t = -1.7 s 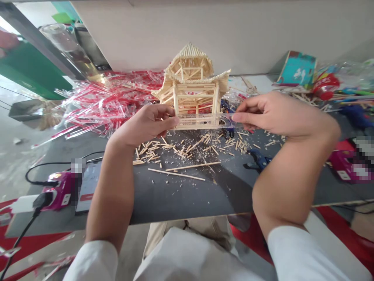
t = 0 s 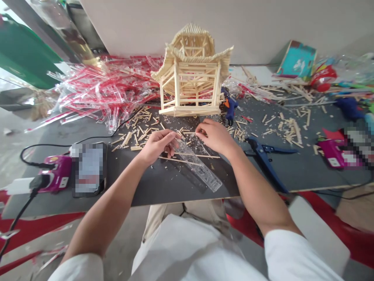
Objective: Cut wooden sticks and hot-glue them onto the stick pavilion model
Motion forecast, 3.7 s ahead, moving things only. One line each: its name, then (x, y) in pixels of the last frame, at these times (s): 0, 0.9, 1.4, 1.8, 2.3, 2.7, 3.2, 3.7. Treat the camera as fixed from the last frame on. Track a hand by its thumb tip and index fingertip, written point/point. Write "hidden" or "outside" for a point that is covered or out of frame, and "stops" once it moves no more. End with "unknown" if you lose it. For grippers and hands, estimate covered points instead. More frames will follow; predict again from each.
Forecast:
clear plastic ruler: (198, 165) (191, 160) (189, 160) (188, 154) (185, 145) stops
short wooden stick: (193, 133) (186, 144) (184, 144) (183, 141) (179, 135) stops
left hand: (178, 133)/(180, 140) (178, 132)/(177, 138) (177, 132)/(175, 138) (171, 125)/(169, 134) (166, 122)/(166, 130) stops
right hand: (198, 133)/(198, 135) (178, 147)/(186, 144) (178, 147)/(183, 146) (179, 141)/(184, 144) (184, 140)/(186, 141) stops

